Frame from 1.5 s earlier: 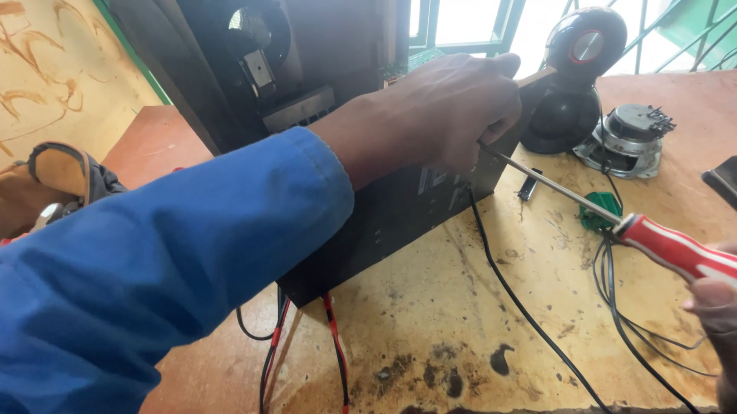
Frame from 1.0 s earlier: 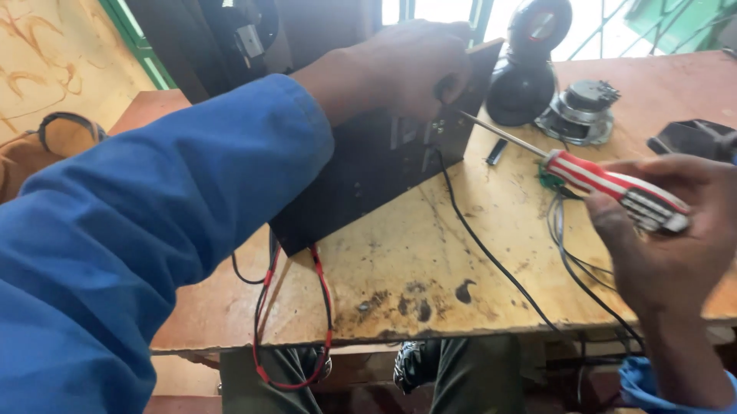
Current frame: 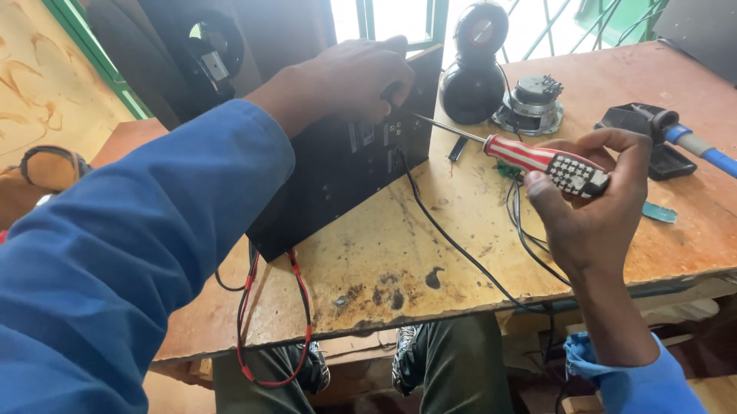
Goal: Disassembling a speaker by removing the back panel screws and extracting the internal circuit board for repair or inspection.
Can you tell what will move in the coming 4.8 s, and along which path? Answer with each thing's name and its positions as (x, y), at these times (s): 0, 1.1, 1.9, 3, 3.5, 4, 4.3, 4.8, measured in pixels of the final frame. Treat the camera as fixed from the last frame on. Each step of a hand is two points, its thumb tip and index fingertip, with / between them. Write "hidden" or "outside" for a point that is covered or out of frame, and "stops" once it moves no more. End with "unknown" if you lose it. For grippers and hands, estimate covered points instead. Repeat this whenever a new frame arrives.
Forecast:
screwdriver with stars-and-stripes handle: (502, 148) (496, 151) (496, 159) (555, 148) (523, 158) (522, 164) (516, 163) (528, 160)
black wooden speaker back panel: (325, 168) (320, 167) (321, 171) (313, 145) (317, 144) (316, 146) (316, 143) (329, 189)
left hand: (373, 101)/(384, 108) (372, 104)/(384, 110) (379, 108)/(377, 121) (400, 120)/(383, 108) (390, 119)/(391, 108) (397, 111)/(384, 87) (392, 111)/(378, 113) (391, 98)/(377, 121)
right hand: (535, 176)/(583, 147) (542, 159)/(553, 162) (538, 165)/(556, 172) (606, 158)/(608, 169) (564, 170)/(584, 180) (563, 179)/(578, 185) (556, 178)/(568, 188) (567, 180)/(576, 189)

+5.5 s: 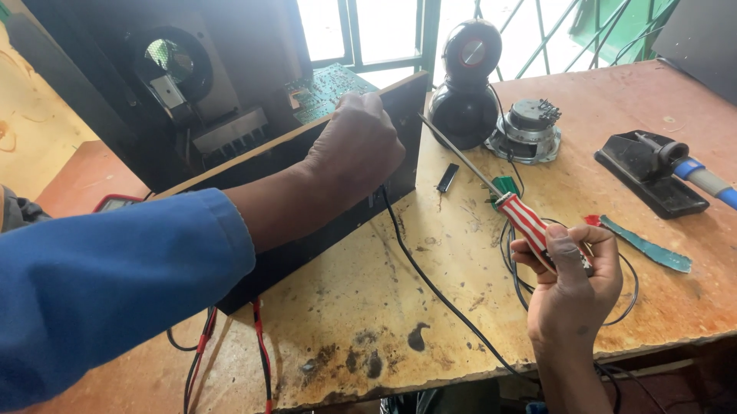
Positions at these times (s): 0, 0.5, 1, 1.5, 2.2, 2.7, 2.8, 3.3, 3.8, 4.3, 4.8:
screwdriver with stars-and-stripes handle: (510, 206) (534, 188) (584, 182) (583, 183) (580, 183) (577, 183) (572, 183) (497, 206) (480, 203) (475, 197) (486, 190)
left hand: (357, 124)/(344, 155) (417, 144)/(397, 179) (511, 111)/(513, 117) (499, 118)/(506, 120) (497, 113)/(510, 112) (500, 104)/(517, 102) (502, 104)/(511, 104) (438, 157)/(442, 140) (401, 142)/(419, 131) (399, 138)/(414, 132) (345, 117)/(365, 113)
right hand: (555, 228)/(567, 239) (569, 222)/(576, 228) (606, 220)/(602, 216) (607, 221)/(601, 214) (602, 221)/(599, 216) (602, 219)/(597, 213) (600, 219)/(597, 211) (529, 227)/(540, 224) (510, 224)/(521, 225) (498, 221)/(520, 217) (521, 205)/(546, 209)

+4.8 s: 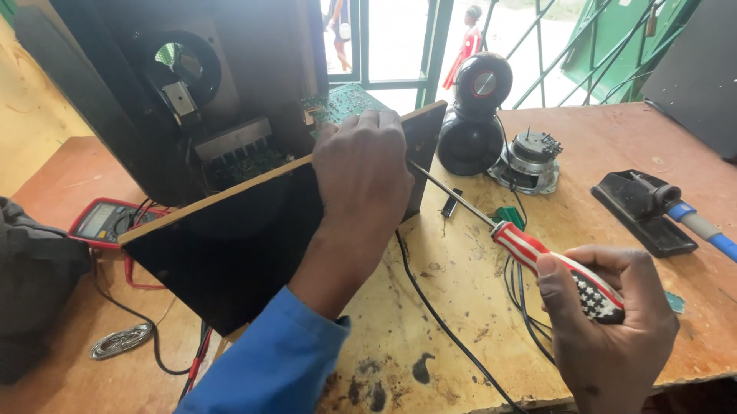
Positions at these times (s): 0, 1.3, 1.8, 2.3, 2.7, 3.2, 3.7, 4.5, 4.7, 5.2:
screwdriver with stars-and-stripes handle: (510, 237) (511, 234) (511, 235) (512, 237) (517, 234) (529, 226) (526, 234) stops
black wooden speaker back panel: (294, 230) (295, 228) (293, 226) (293, 228) (293, 227) (297, 219) (296, 207) stops
left hand: (366, 151)/(388, 148) (364, 149)/(385, 140) (366, 146)/(387, 137) (371, 143)/(389, 133) (371, 147)/(397, 110) (402, 164)/(405, 170) (406, 159)/(404, 163) (386, 157)/(390, 176) (388, 164)/(399, 175) (393, 162)/(402, 167)
right hand: (548, 256)/(570, 261) (555, 281)/(610, 263) (589, 257)/(584, 253) (552, 265)/(595, 259) (595, 248)/(597, 244) (576, 257)/(625, 241) (567, 285)/(625, 265) (573, 256)/(606, 244) (606, 265)/(609, 242) (576, 281)/(610, 253)

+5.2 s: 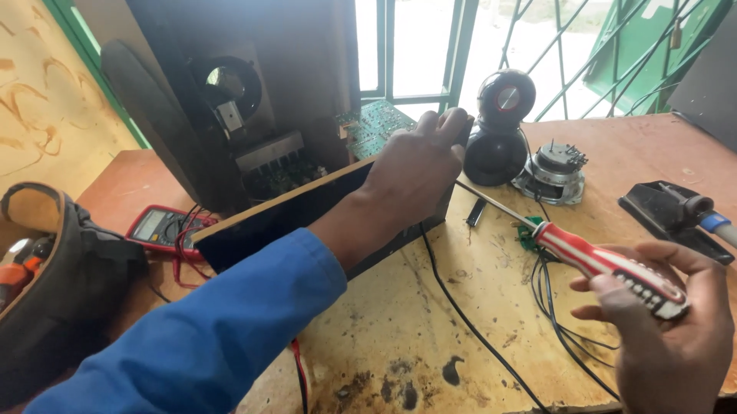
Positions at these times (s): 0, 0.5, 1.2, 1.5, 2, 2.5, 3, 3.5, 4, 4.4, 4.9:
screwdriver with stars-and-stripes handle: (554, 238) (548, 245) (591, 259) (637, 229) (603, 238) (610, 239) (597, 238) (498, 135) (555, 172) (583, 215) (585, 231)
black wooden speaker back panel: (334, 209) (335, 207) (335, 211) (342, 211) (342, 211) (342, 211) (342, 211) (351, 224) (382, 270) (400, 294) (417, 284)
green and tan circuit board: (377, 128) (377, 128) (377, 128) (377, 128) (377, 128) (377, 128) (377, 128) (377, 128) (377, 128) (377, 128) (408, 192)
left hand: (423, 168)/(433, 172) (424, 167)/(437, 165) (432, 159)/(438, 164) (452, 164)/(467, 159) (535, 159)/(547, 140) (546, 169)/(551, 169) (416, 255)/(418, 236) (279, 245)/(267, 221) (361, 323)/(348, 306) (353, 251)/(374, 190) (404, 218)/(445, 169)
right hand: (605, 278)/(638, 252) (577, 272)/(629, 264) (633, 300)/(660, 298) (634, 262)/(640, 260) (602, 266)/(612, 274) (607, 266)/(621, 275) (575, 274)/(603, 258) (463, 153)/(457, 174) (483, 187)/(508, 196) (509, 226)/(537, 230) (514, 242)/(536, 249)

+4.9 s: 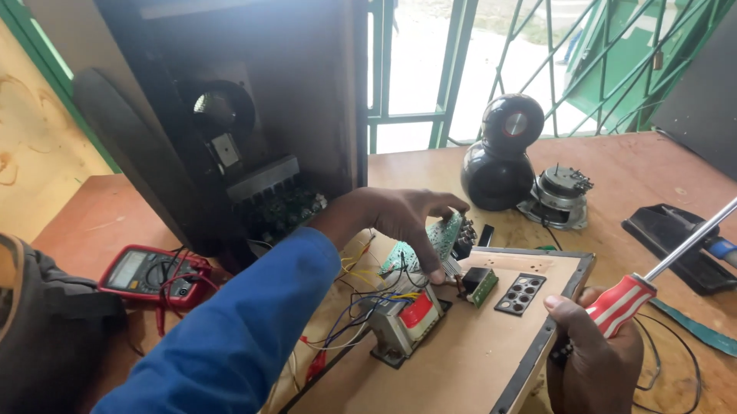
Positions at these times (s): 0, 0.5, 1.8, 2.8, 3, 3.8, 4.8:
screwdriver with stars-and-stripes handle: (636, 289) (598, 290) (512, 301) (470, 273) (459, 265) stops
black wooden speaker back panel: (455, 351) (446, 356) (387, 385) stops
green and tan circuit board: (435, 241) (475, 178) (367, 231) (371, 227) (364, 228) (372, 227) (332, 212)
left hand: (439, 277)/(467, 209) (478, 227)/(503, 127) (313, 164)/(412, 182) (326, 166)/(385, 177) (317, 165)/(383, 187) (334, 174)/(386, 173) (295, 140)/(361, 170)
right hand: (555, 296)/(579, 305) (551, 294)/(542, 306) (498, 323)/(492, 317) (422, 301)/(417, 280) (408, 297)/(407, 288) (410, 300)/(412, 297) (450, 272)/(453, 275)

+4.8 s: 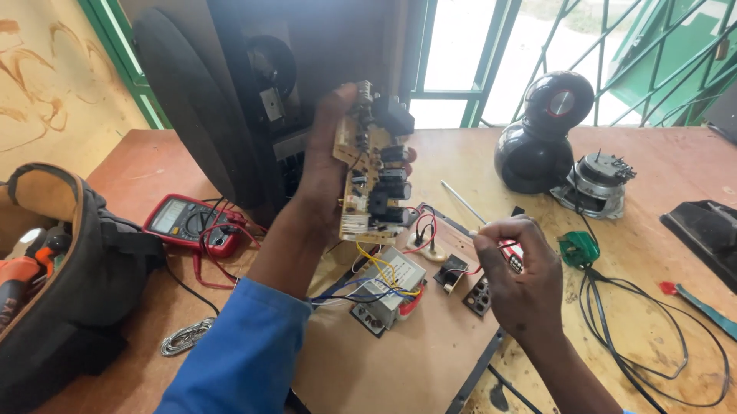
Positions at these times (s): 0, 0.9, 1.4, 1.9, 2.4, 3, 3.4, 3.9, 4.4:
black wooden speaker back panel: (415, 334) (415, 334) (415, 334) (399, 339) (405, 313) (362, 365) stops
green and tan circuit board: (374, 167) (494, 226) (558, 208) (582, 205) (525, 221) (457, 263) (425, 296) (420, 321) (498, 285)
left hand: (348, 89)/(406, 127) (563, 212)/(528, 212) (608, 227)/(470, 87) outside/(414, 413) (418, 410)/(414, 381) (369, 358)/(365, 286) (354, 272)/(357, 228) (351, 266)/(364, 255) (259, 234)/(271, 228)
right hand: (482, 238)/(484, 242) (597, 235)/(532, 208) (611, 251)/(579, 171) (648, 295)/(606, 222) (568, 285)/(561, 302) (480, 327)/(489, 230) (439, 369)/(479, 242) (483, 312)/(480, 273) (542, 326)/(531, 308)

